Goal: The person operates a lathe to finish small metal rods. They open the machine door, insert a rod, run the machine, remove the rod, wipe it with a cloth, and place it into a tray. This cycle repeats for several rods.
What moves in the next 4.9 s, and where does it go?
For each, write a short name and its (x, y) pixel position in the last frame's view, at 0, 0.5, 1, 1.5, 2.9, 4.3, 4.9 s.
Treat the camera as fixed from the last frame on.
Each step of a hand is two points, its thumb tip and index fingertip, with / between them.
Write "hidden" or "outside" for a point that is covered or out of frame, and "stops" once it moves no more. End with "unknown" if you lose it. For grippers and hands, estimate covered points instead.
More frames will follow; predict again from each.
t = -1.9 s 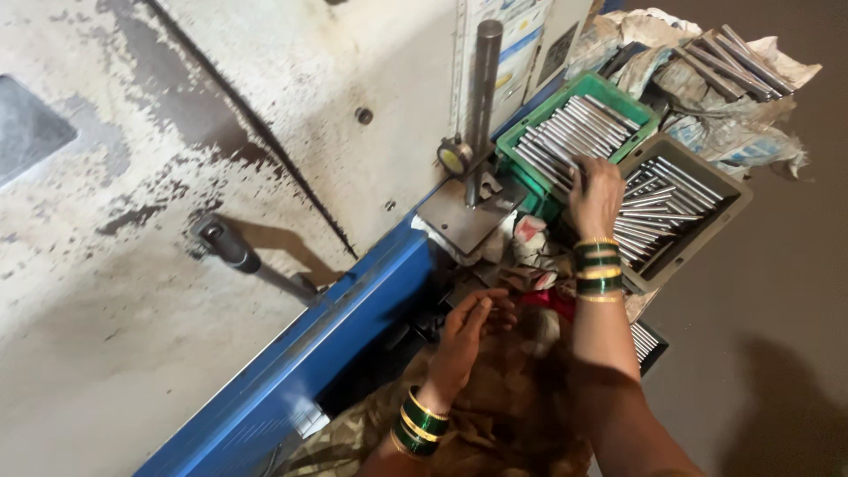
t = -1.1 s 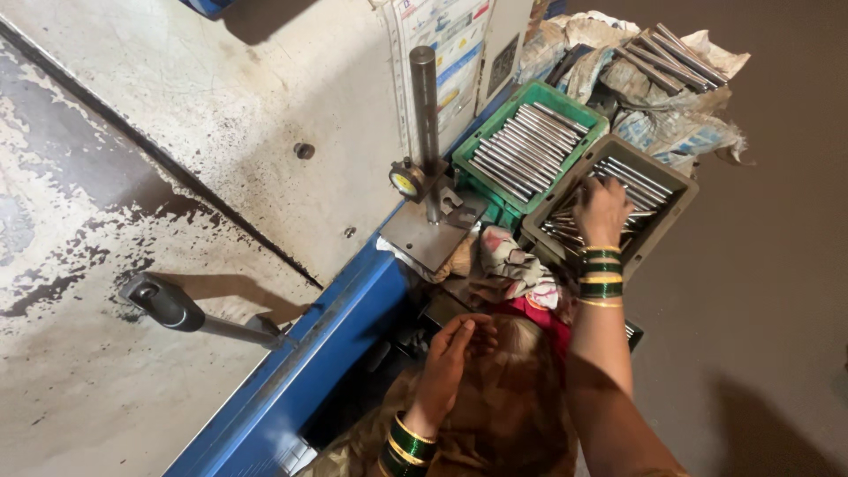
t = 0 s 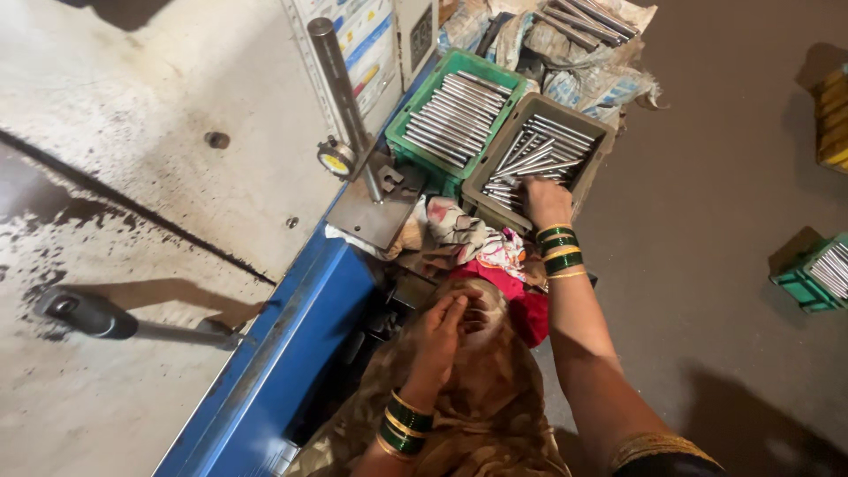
small shiny metal rod: (527, 183) (428, 235) (276, 366) (259, 345) (280, 260) (295, 260) (314, 247)
left hand: (461, 300)/(477, 297) (352, 319)/(357, 299) (227, 387)/(235, 374) (189, 375)/(156, 367) (182, 306)/(186, 305) stops
right hand: (530, 193)/(528, 185) (422, 246)/(416, 227) (287, 376)/(279, 361) (262, 353)/(244, 336) (285, 272)/(269, 251) (296, 265)/(292, 254) (318, 239)/(311, 241)

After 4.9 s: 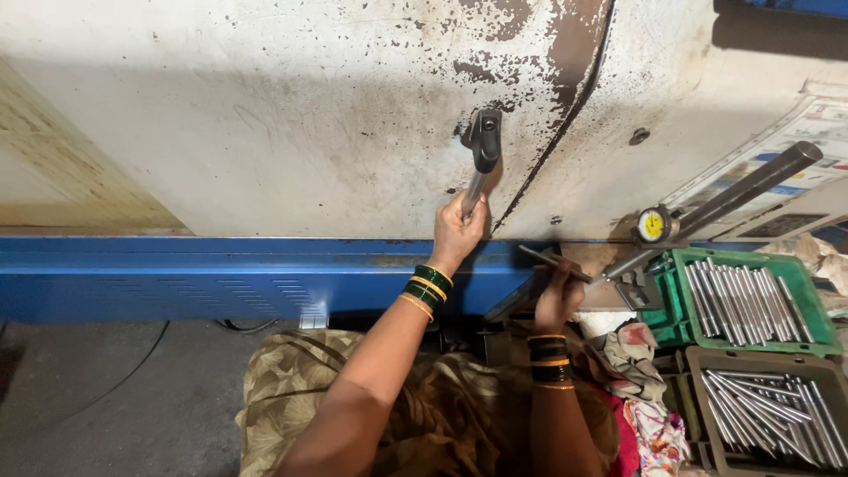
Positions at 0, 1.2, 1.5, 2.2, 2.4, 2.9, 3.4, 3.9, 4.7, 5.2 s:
right hand: (567, 263)/(554, 257) (570, 261)/(567, 257) (576, 262)/(561, 262) (553, 257)/(553, 241) (561, 259)/(563, 242) (564, 261)/(565, 246) (564, 262)/(569, 247) (565, 262)/(572, 249) (566, 263)/(565, 252) (549, 271)/(548, 254)

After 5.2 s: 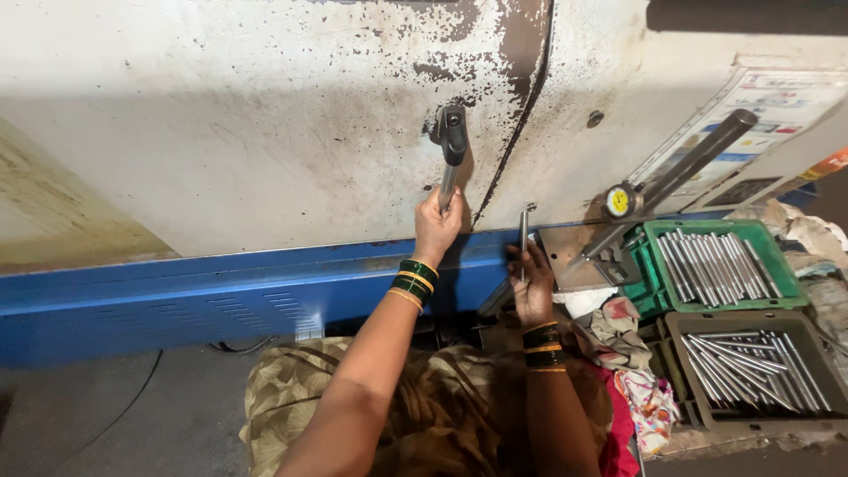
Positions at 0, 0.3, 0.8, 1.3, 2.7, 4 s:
small shiny metal rod: (523, 245) (529, 259) (524, 260) (522, 258) (509, 260) (505, 263)
right hand: (527, 255)/(525, 240) (518, 266)/(522, 248) (503, 268)/(514, 256) (499, 268)/(511, 258) (492, 267)/(501, 264) (488, 271)/(496, 262)

